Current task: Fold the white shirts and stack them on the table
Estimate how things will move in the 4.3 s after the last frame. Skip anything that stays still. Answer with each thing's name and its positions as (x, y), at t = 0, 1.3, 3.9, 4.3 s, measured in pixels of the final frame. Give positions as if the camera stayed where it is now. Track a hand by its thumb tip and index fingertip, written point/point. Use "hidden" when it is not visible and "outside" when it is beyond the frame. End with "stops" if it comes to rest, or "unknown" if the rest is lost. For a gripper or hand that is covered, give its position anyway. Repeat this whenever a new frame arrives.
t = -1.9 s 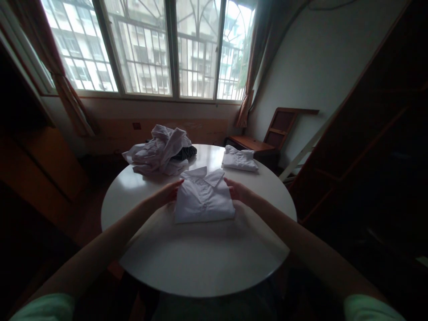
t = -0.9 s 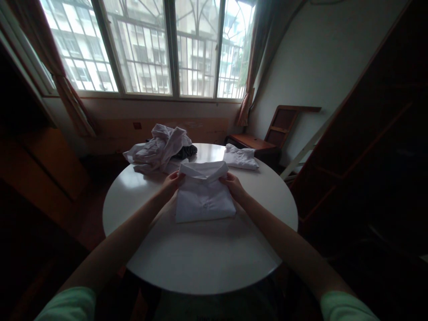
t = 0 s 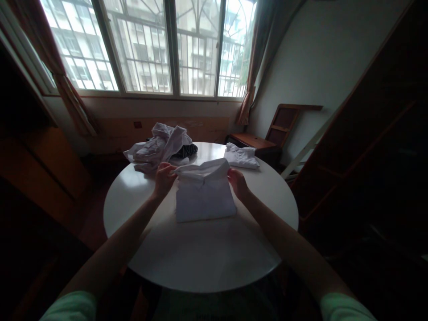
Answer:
left hand: (182, 173)/(178, 171) (180, 171)/(182, 168) (180, 167)/(183, 170) (178, 166)/(179, 169)

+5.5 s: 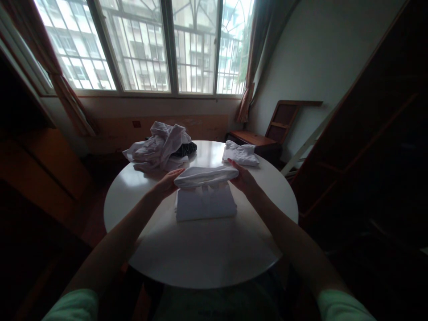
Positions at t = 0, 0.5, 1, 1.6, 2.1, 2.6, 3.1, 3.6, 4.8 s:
left hand: (186, 171)/(190, 172) (182, 169)/(186, 171) (180, 167)/(184, 169) (179, 164)/(183, 167) (181, 168)/(180, 166) (186, 178)/(182, 172) (177, 173)/(179, 172) (181, 169)/(181, 175) unknown
right hand: (230, 162)/(229, 159) (231, 162)/(225, 161) (230, 165)/(232, 168) (228, 163)/(227, 167) (226, 167)/(226, 167) (225, 170)/(223, 168) (229, 172)/(222, 170) (228, 166)/(224, 171) (216, 166)/(219, 170)

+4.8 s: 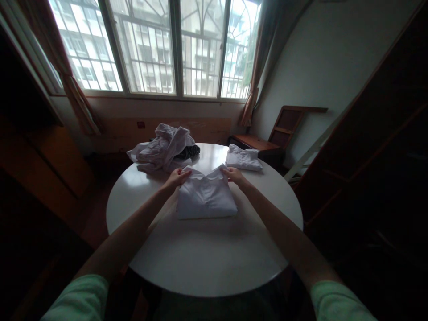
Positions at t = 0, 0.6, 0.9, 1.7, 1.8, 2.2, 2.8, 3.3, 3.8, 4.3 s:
white collared shirt: (207, 193) (206, 193) (207, 194) (207, 193) (206, 192) (206, 192) (200, 194) (212, 207) stops
right hand: (219, 169)/(222, 173) (221, 172)/(222, 170) (208, 182)/(206, 175) (223, 174)/(223, 175) (224, 173)/(224, 173) (219, 177)/(219, 172) (224, 183)/(226, 182) (235, 173)/(237, 179) unknown

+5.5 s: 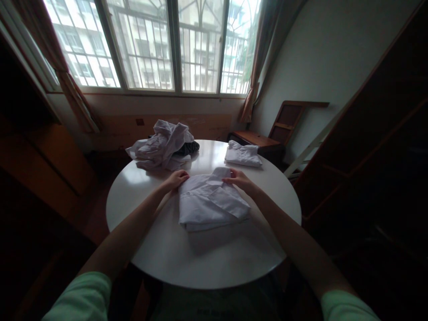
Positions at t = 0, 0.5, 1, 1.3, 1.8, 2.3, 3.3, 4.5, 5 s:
white collared shirt: (213, 200) (210, 198) (211, 197) (212, 197) (212, 197) (212, 196) (213, 196) (210, 180) (211, 181)

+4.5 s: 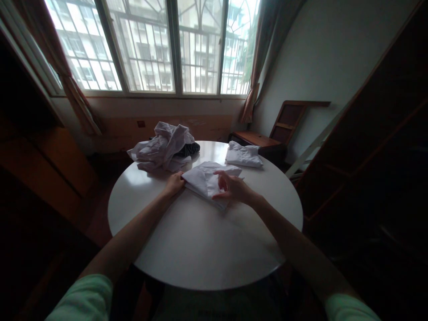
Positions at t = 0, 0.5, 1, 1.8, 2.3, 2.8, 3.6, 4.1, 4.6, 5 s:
white collared shirt: (211, 181) (211, 182) (213, 184) (215, 182) (214, 183) (215, 186) (215, 198) (214, 200) (221, 203) (221, 201)
left hand: (185, 180)/(187, 178) (185, 179)/(187, 179) (186, 180)/(191, 174) (187, 182)/(197, 171) unknown
right hand: (214, 198)/(213, 181) (221, 193)/(221, 194) (221, 201)/(218, 197) (225, 204)/(224, 205) (236, 171)/(236, 172) (239, 174)/(242, 175) (246, 165)/(246, 172) (234, 196)/(228, 186) unknown

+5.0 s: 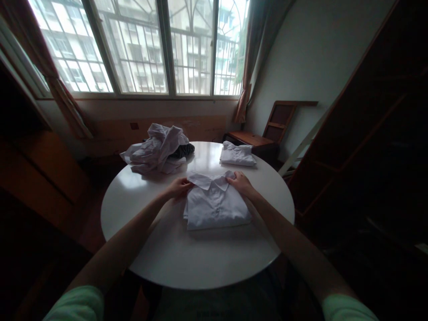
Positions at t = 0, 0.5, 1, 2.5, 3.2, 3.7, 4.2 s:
white collared shirt: (215, 201) (214, 199) (212, 199) (211, 196) (211, 194) (211, 195) (208, 192)
left hand: (195, 184)/(193, 188) (190, 179)/(191, 181) (191, 178)/(189, 183) (194, 179)/(189, 184) (195, 180)/(192, 179) (194, 183)/(192, 186) (191, 182)/(189, 187)

